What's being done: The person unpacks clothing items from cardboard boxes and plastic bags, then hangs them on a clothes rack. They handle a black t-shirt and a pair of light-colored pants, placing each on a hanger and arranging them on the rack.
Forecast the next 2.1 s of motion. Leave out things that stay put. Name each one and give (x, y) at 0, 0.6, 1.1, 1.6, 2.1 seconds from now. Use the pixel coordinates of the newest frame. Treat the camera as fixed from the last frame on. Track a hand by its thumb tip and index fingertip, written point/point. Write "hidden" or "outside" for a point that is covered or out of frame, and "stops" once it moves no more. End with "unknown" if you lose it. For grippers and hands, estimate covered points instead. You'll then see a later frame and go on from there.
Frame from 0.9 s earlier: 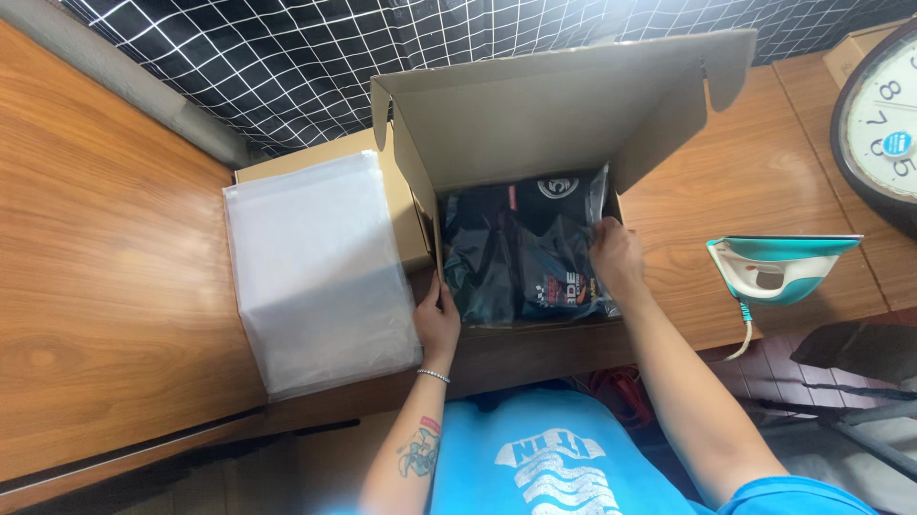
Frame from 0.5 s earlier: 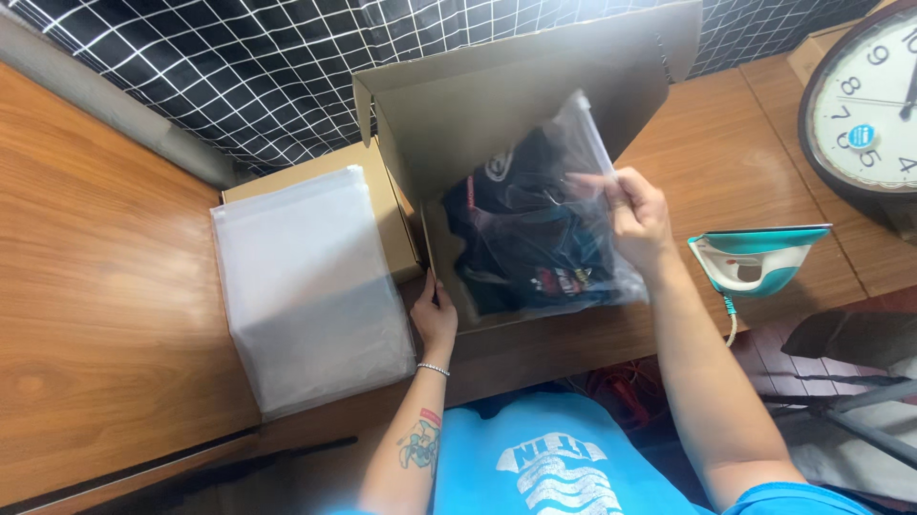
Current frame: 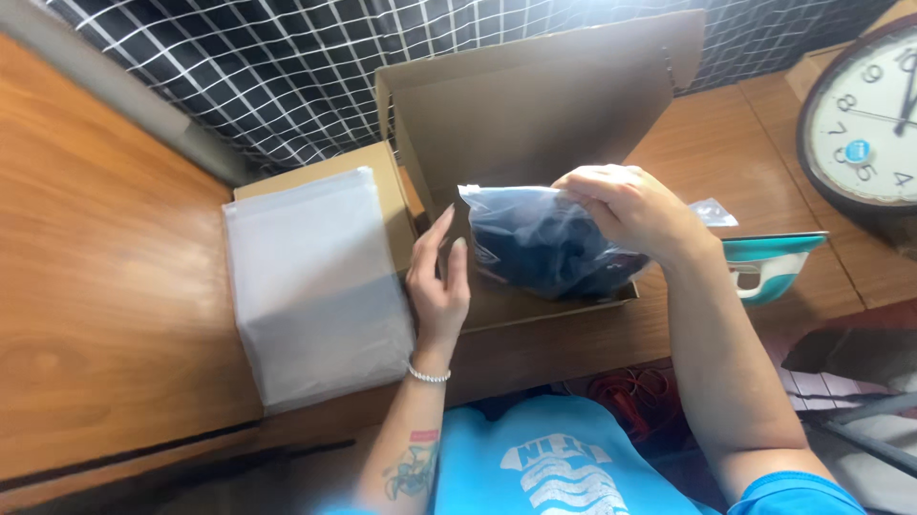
clear zip bag with black t-shirt: (559, 243) (559, 264) (559, 266) (556, 264) (540, 254)
left hand: (457, 240)/(450, 210) (463, 221)/(470, 223) (468, 227)/(471, 231) (453, 216)/(455, 226) (416, 205)/(424, 212)
right hand: (569, 191)/(558, 192) (533, 228)/(525, 220) (482, 232)/(477, 227) (544, 221)/(539, 220) (661, 204)/(659, 204)

